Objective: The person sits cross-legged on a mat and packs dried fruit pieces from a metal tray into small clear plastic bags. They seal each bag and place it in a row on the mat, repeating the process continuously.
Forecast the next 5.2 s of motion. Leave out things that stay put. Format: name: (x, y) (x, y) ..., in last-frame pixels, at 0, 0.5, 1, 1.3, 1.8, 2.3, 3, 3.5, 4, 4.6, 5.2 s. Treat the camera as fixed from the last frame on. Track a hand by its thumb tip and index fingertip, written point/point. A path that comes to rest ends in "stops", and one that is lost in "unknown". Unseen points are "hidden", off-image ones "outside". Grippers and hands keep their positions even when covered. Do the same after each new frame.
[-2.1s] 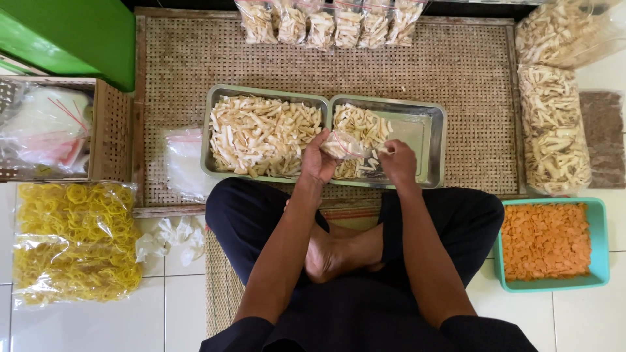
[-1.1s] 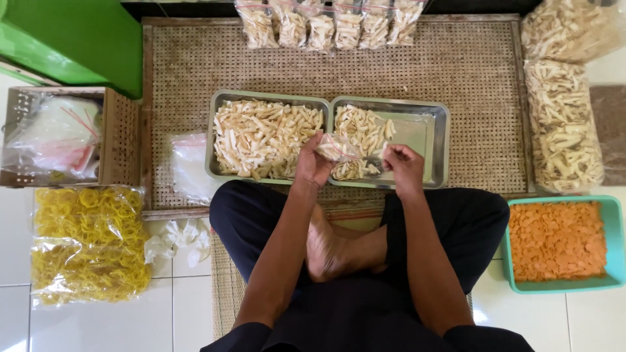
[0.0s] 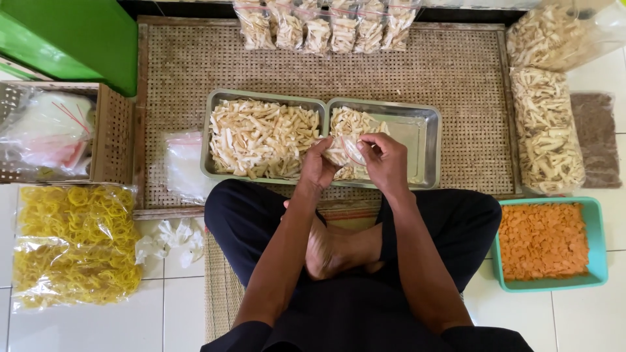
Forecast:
small clear zip bag of dried fruit pieces: (343, 151) (332, 150) (327, 147) (327, 148) (327, 146) (328, 148) (332, 153) stops
left hand: (332, 137)/(331, 138) (321, 136)/(322, 137) (317, 134)/(319, 136) (318, 135)/(318, 135) (314, 133)/(319, 134) (316, 135)/(322, 137) (319, 137)/(323, 142) (313, 139)/(319, 143) stops
right hand: (358, 141)/(359, 138) (347, 150)/(346, 147) (340, 153)/(338, 149) (344, 149)/(341, 147) (340, 156)/(337, 147) (340, 158)/(334, 157) (349, 164)/(355, 172) (363, 168)/(369, 164) (348, 168)/(353, 171) (357, 171)/(359, 169) (356, 168)/(358, 165)

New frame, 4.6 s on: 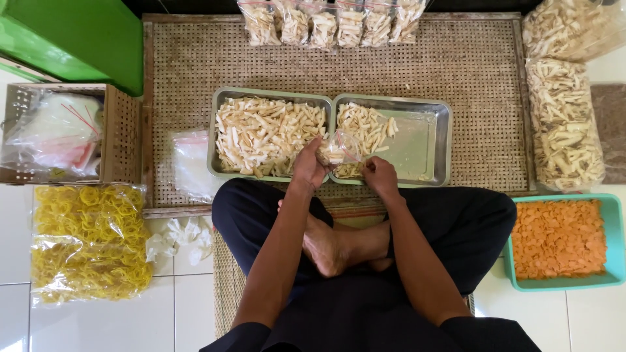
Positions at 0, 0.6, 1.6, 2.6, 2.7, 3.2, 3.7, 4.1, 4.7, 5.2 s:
left hand: (317, 139)/(324, 143) (318, 137)/(323, 142) (318, 137)/(322, 141) (319, 137)/(324, 141) (319, 136)/(324, 140) (318, 139)/(323, 143) (318, 136)/(317, 141) (322, 137)/(317, 141) (328, 130)/(339, 135) (313, 130)/(327, 133)
right hand: (363, 169)/(366, 167) (362, 166)/(365, 163) (354, 149)/(351, 146) (355, 165)/(360, 162) (358, 163)/(362, 160) (377, 156)/(377, 155) (365, 156)/(363, 156) (355, 151)/(348, 144) (363, 138)/(361, 144) (352, 190)/(350, 197)

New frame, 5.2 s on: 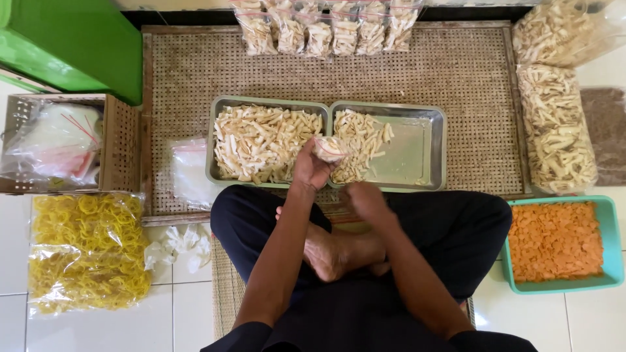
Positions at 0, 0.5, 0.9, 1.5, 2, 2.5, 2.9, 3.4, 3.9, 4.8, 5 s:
small clear zip bag of dried fruit pieces: (331, 149) (329, 151) (333, 149) (330, 158) (338, 155) (344, 159) (346, 158) (344, 153) stops
short pale dried fruit piece: hidden hidden hidden (385, 128) (382, 143) hidden hidden hidden hidden hidden hidden
left hand: (312, 137)/(325, 140) (311, 138)/(324, 141) (321, 138)/(332, 140) (320, 144)/(330, 148) (325, 144)/(333, 146) (332, 144)/(327, 145) stops
right hand: (351, 195)/(349, 202) (334, 202)/(337, 200) (354, 178)/(356, 182) (384, 132)/(390, 129) (382, 152)/(384, 149) (362, 162)/(363, 164) (357, 159)/(356, 157) (356, 156)/(351, 149) (358, 145)/(358, 145) (355, 145)/(356, 144) (356, 140)/(356, 138)

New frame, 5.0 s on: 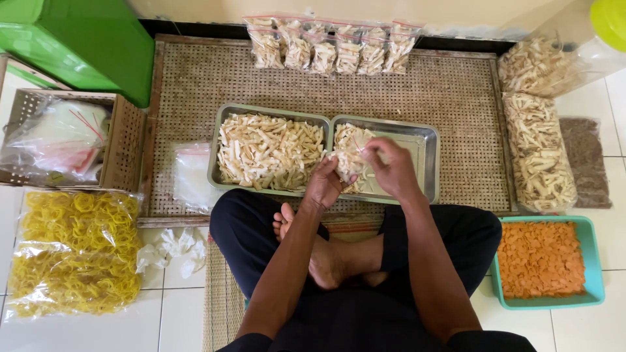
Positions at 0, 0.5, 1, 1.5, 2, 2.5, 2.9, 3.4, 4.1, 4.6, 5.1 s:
small clear zip bag of dried fruit pieces: (348, 163) (342, 158) (333, 153) (335, 154) stops
left hand: (336, 156)/(339, 154) (322, 155)/(328, 152) (307, 151)/(322, 146) (311, 149)/(325, 147) (313, 148)/(326, 146) (315, 144)/(326, 143) (323, 148)/(325, 149) (318, 147)/(326, 149) (308, 150)/(323, 151) stops
right hand: (363, 152)/(364, 150) (346, 190)/(358, 185) (356, 182)/(357, 179) (382, 155)/(382, 155) (348, 143)/(344, 143) (344, 152)/(348, 143) (357, 150)/(351, 139) (358, 139)/(350, 139) (348, 183)/(353, 180) (366, 168)/(365, 167) (361, 147)/(360, 143)

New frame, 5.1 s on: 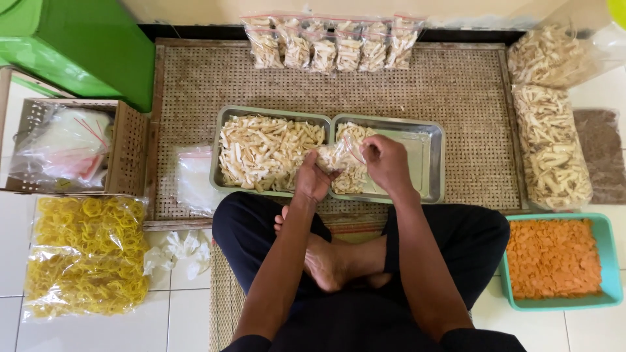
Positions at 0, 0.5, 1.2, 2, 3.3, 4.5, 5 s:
left hand: (310, 150)/(324, 149) (312, 147)/(327, 147) (329, 153)/(340, 151) (325, 156)/(327, 152) (325, 156)/(325, 151) (330, 156)/(329, 148) (335, 163)/(334, 153)
right hand: (362, 148)/(360, 144) (357, 150)/(345, 145) (350, 161)/(344, 145) (364, 181)/(379, 167) (371, 178)/(369, 171) (358, 153)/(355, 145) (369, 139)/(363, 136)

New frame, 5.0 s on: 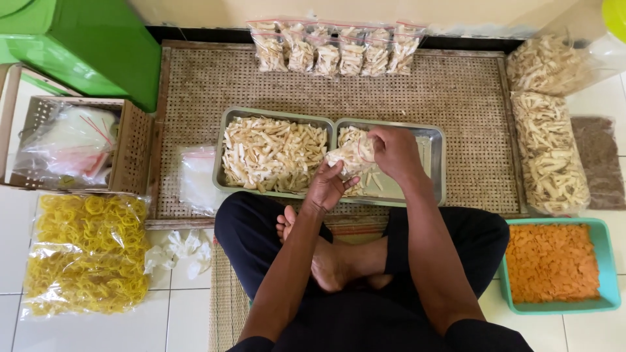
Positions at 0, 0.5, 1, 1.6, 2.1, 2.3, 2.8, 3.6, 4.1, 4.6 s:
small clear zip bag of dried fruit pieces: (349, 154) (344, 152) (343, 151) (349, 153) (345, 151) (341, 146) (332, 143) (346, 150) stops
left hand: (340, 165)/(338, 155) (332, 159)/(326, 156) (330, 160)/(323, 156) (334, 161)/(326, 155) (334, 158)/(329, 157) (325, 153)/(325, 156) (317, 149)/(330, 151) (334, 160)/(333, 153) stops
right hand: (374, 141)/(368, 138) (362, 182)/(369, 181) (359, 182)/(358, 180) (375, 144)/(374, 137) (371, 137)/(359, 130) (384, 138)/(379, 134) (342, 190)/(354, 182) (377, 147)/(381, 140) (361, 150)/(359, 149) (358, 144)/(348, 136)

